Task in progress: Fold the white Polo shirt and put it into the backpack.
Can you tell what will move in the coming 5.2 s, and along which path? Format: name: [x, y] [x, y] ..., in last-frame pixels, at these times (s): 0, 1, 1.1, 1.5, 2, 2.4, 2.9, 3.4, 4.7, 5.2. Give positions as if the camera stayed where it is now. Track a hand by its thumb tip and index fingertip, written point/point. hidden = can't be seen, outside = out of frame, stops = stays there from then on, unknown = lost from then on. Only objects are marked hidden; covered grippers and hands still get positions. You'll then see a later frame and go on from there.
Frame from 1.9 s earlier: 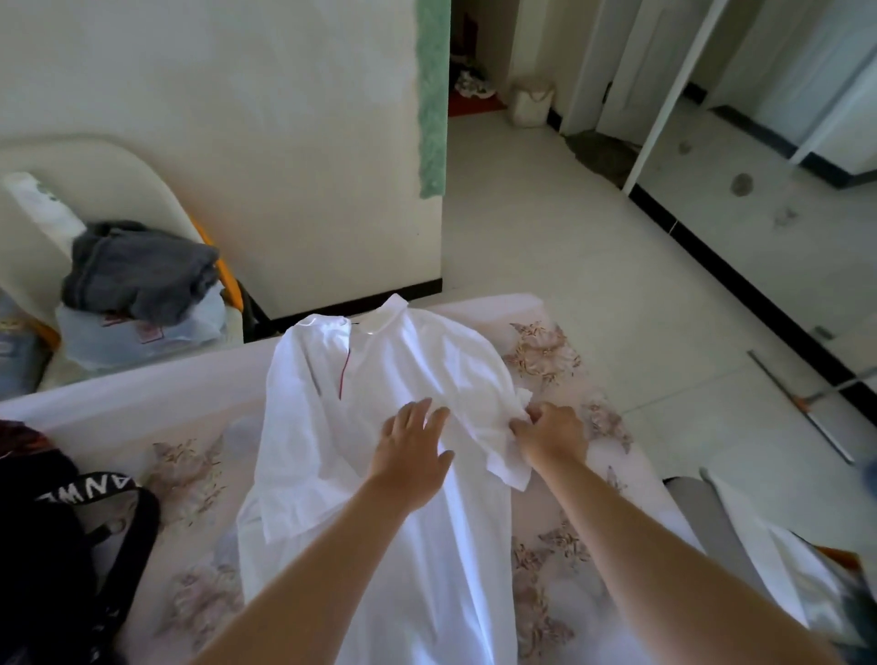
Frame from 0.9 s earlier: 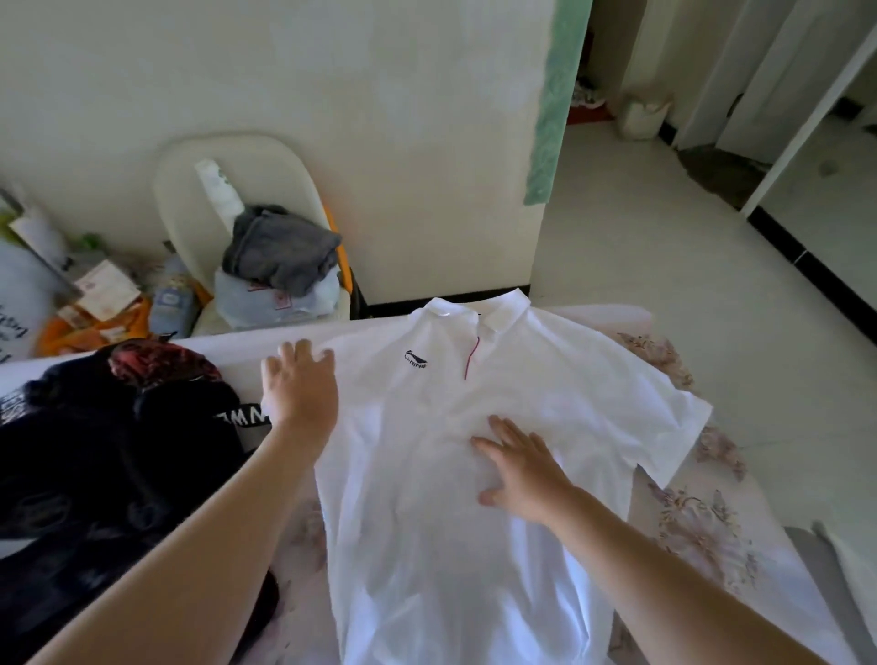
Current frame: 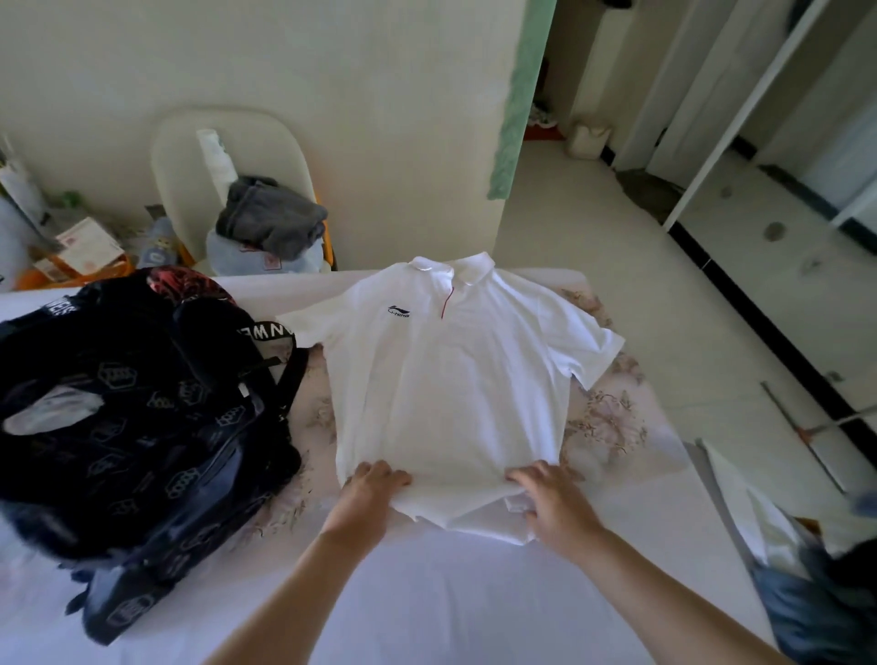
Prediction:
white polo shirt: [449, 391] [446, 439] [446, 420] [465, 390] [456, 367] [462, 367] [480, 446] [470, 458] [460, 425] [450, 400]
left hand: [390, 505]/[409, 479] [439, 654]/[447, 556] [434, 593]/[445, 536] [407, 336]/[418, 305] [451, 468]/[452, 417] [433, 443]/[445, 430] [467, 507]/[469, 513] [398, 412]/[394, 401] [366, 379]/[384, 366] [356, 283]/[347, 299]
right hand: [526, 520]/[509, 484] [520, 571]/[511, 575] [533, 520]/[539, 524] [582, 349]/[578, 348] [548, 412]/[557, 426] [557, 444]/[540, 412] [545, 502]/[548, 513] [522, 397]/[537, 373] [472, 347]/[465, 326] [489, 324]/[488, 322]

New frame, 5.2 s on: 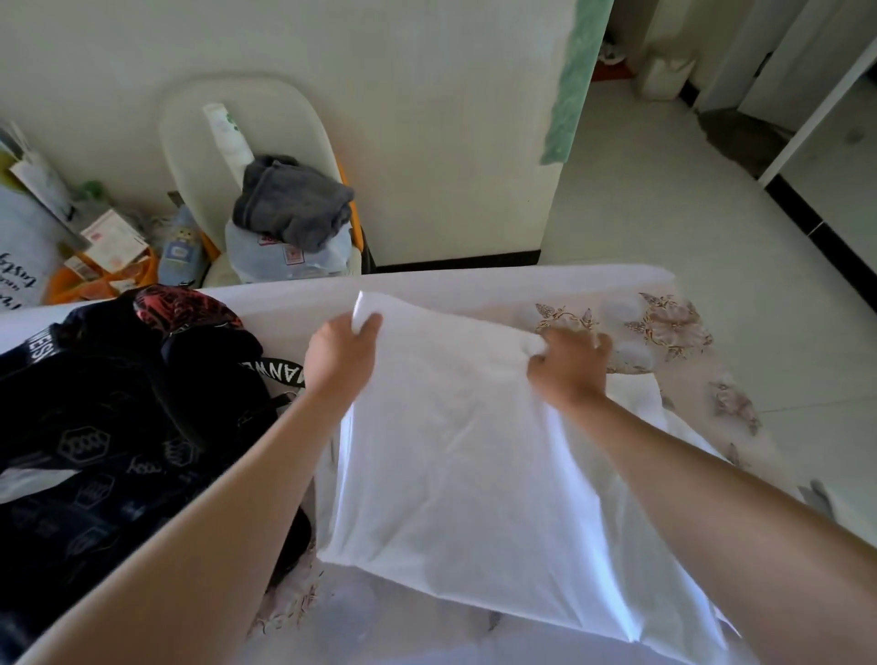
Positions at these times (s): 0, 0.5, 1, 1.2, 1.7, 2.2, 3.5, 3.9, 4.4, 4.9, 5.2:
white polo shirt: [493, 466] [555, 464] [535, 484] [529, 488] [545, 539] [522, 654] [551, 601] [520, 605] [526, 630] [548, 573] [565, 542]
left hand: [371, 314]/[362, 332] [347, 460]/[343, 467] [297, 549]/[318, 492] [335, 592]/[365, 555] [363, 621]/[394, 580] outside [568, 490]/[581, 468] [632, 652]/[628, 602] outside/[674, 650] [769, 578]/[762, 555] [797, 542]/[807, 536]
right hand: [547, 357]/[545, 352] [486, 487]/[468, 444] [488, 613]/[454, 525] [528, 637]/[488, 570] [600, 652]/[554, 610] outside [684, 501]/[694, 479] outside outside [837, 610]/[840, 569] [816, 588]/[821, 545]

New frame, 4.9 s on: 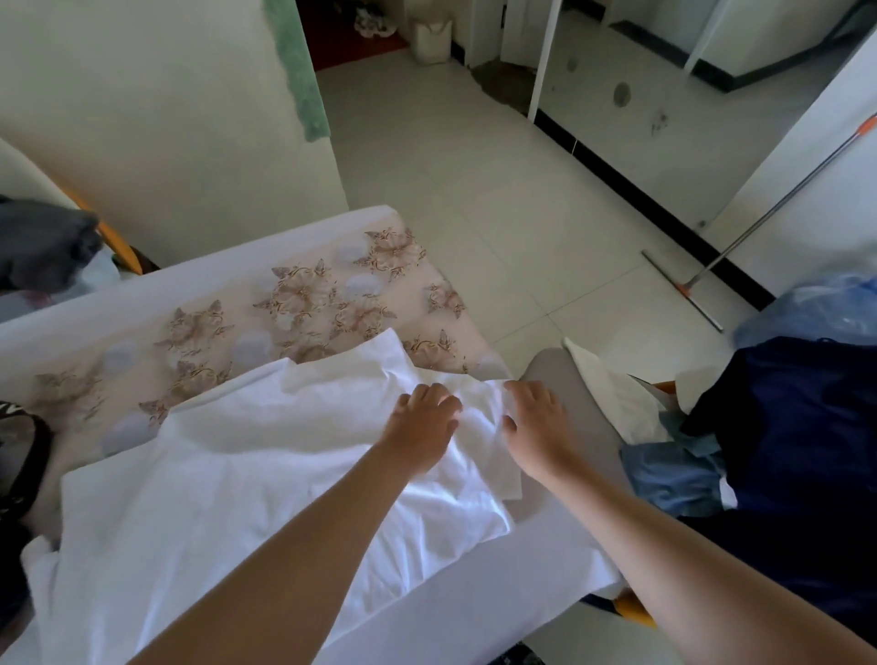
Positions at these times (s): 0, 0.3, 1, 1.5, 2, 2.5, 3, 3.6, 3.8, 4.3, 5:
white polo shirt: [281, 487] [299, 457] [245, 488] [250, 500] [262, 468] [210, 567] [204, 550] [274, 492] [269, 489] [252, 481] [176, 541]
left hand: [454, 416]/[457, 402] [482, 383]/[492, 376] [361, 410]/[392, 425] [406, 432]/[417, 417] [405, 392]/[436, 389] [219, 473]/[247, 473] [278, 535]/[262, 469] [319, 456]/[320, 412] [200, 478]/[219, 455] [71, 621]/[71, 590] [60, 631]/[66, 615]
right hand: [508, 419]/[510, 389] [503, 411]/[509, 379] [424, 484]/[440, 476] [466, 471]/[452, 476] [460, 458]/[474, 462] [299, 574]/[315, 557] [303, 564]/[282, 494] [333, 455]/[341, 438] [278, 463]/[269, 448] [141, 537]/[116, 513] [116, 496]/[79, 531]

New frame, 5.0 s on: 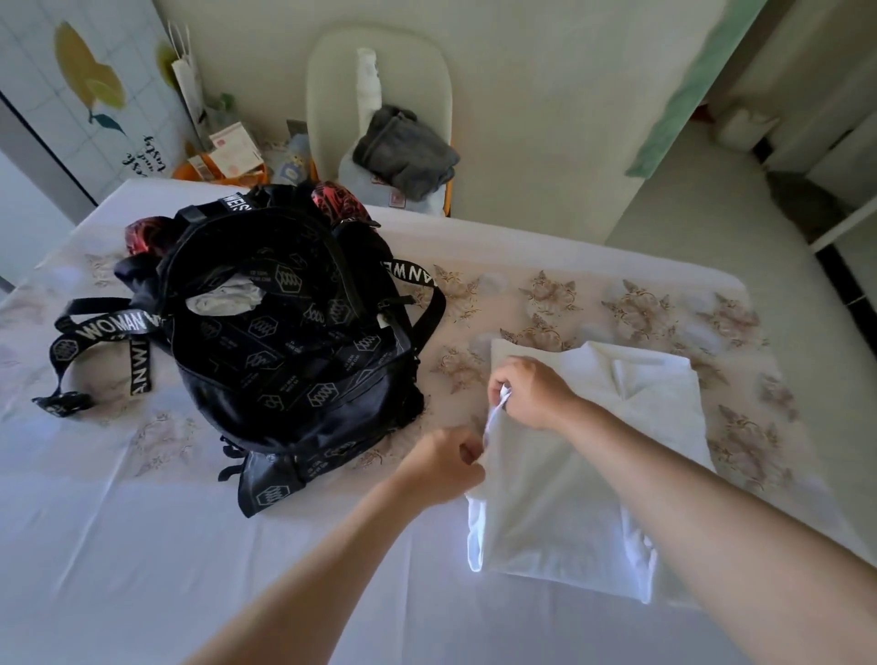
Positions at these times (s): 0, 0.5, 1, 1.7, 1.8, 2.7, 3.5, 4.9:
white polo shirt: [582, 466] [607, 459] [602, 473] [676, 471] [678, 472] [663, 477] [664, 471] [679, 474]
left hand: [472, 471]/[477, 462] [482, 499]/[481, 500] [497, 511]/[488, 480] [742, 560]/[745, 557] [695, 523]/[706, 514] [620, 385]/[622, 374] [600, 342]/[599, 353] [639, 576]/[670, 528]
right hand: [521, 398]/[500, 408] [526, 440]/[504, 436] [518, 417]/[513, 420] [777, 506]/[715, 457] [774, 513]/[722, 462] [693, 414]/[682, 427] [711, 392]/[702, 396] [740, 571]/[731, 575]

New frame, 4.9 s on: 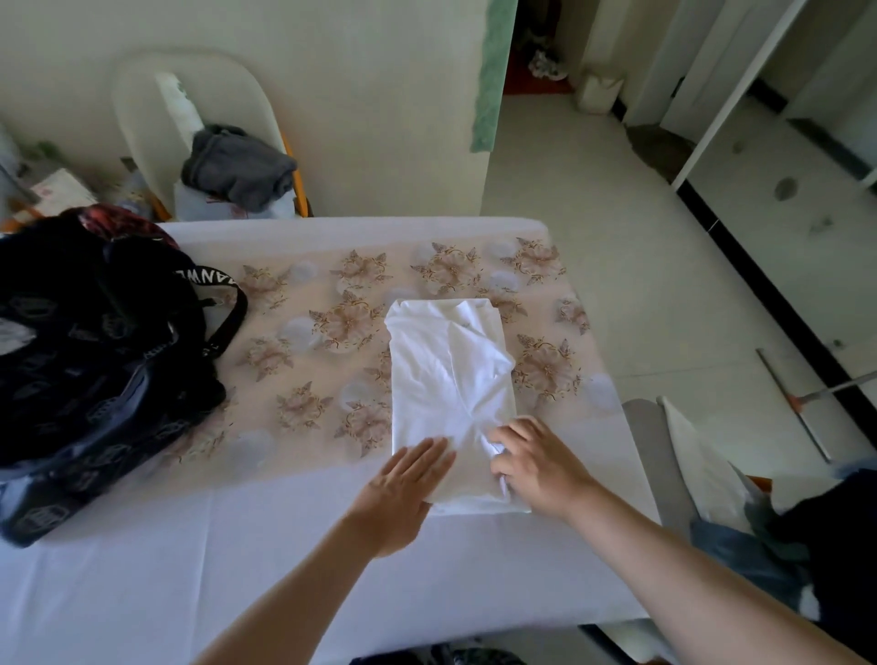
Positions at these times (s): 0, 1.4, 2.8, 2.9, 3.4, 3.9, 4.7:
white polo shirt: [452, 400] [458, 419] [465, 409] [470, 408] [470, 400] [462, 409] [285, 399]
left hand: [424, 501]/[448, 450] [426, 432]/[422, 402] [410, 378]/[405, 364] [431, 379]/[436, 360] [466, 391]/[463, 359] [456, 387]/[422, 373] [244, 416]/[256, 374]
right hand: [513, 472]/[502, 477] [500, 415]/[496, 408] [516, 385]/[511, 373] [521, 383]/[514, 373] [477, 393]/[477, 366] [480, 408]/[482, 373] [294, 397]/[267, 379]

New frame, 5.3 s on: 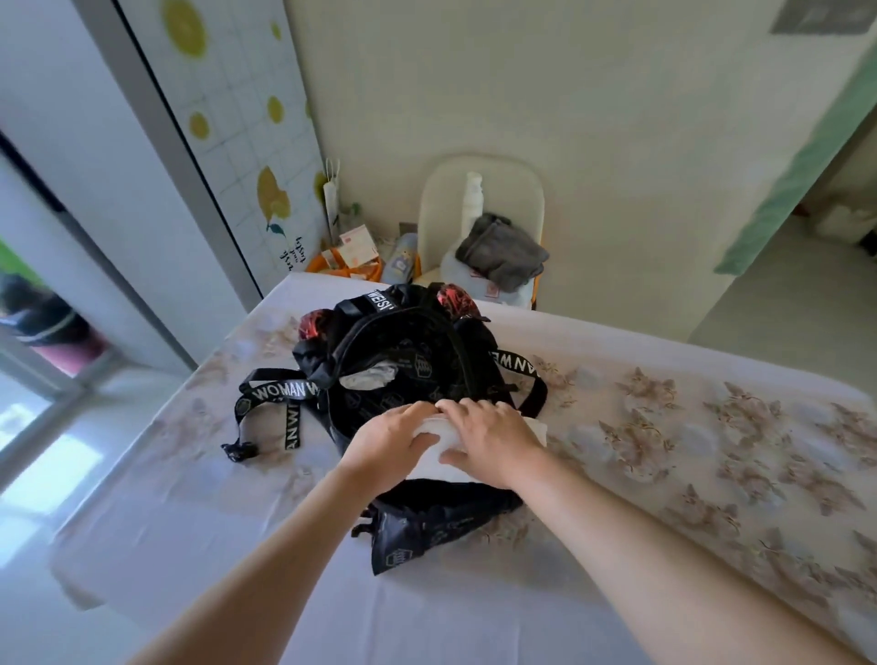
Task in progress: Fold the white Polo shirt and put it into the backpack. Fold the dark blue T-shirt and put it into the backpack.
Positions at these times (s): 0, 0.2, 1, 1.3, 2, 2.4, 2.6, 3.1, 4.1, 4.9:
white polo shirt: [459, 450] [449, 453] [438, 442] [440, 441] [434, 399] [444, 383] [430, 374] [423, 358] [410, 358] hidden
black patterned backpack: [418, 398] [418, 398] [411, 419] [412, 416] [412, 411] [412, 409] [412, 407] [409, 394] [397, 386] [521, 418]
left hand: [432, 435]/[436, 412] [396, 417]/[411, 389] [392, 322]/[397, 312] [393, 321]/[402, 313] [413, 293]/[414, 299] [411, 295]/[416, 297] [413, 295]/[418, 297] [410, 293]/[417, 293] [409, 301]/[415, 300] [835, 509]/[843, 505]
right hand: [443, 444]/[445, 406] [427, 439]/[433, 419] [416, 383]/[408, 345] [417, 407]/[405, 390] [419, 415]/[414, 373] [426, 419]/[429, 368] [394, 410]/[417, 367] [414, 389]/[408, 349] [392, 384]/[401, 346] outside/[854, 551]

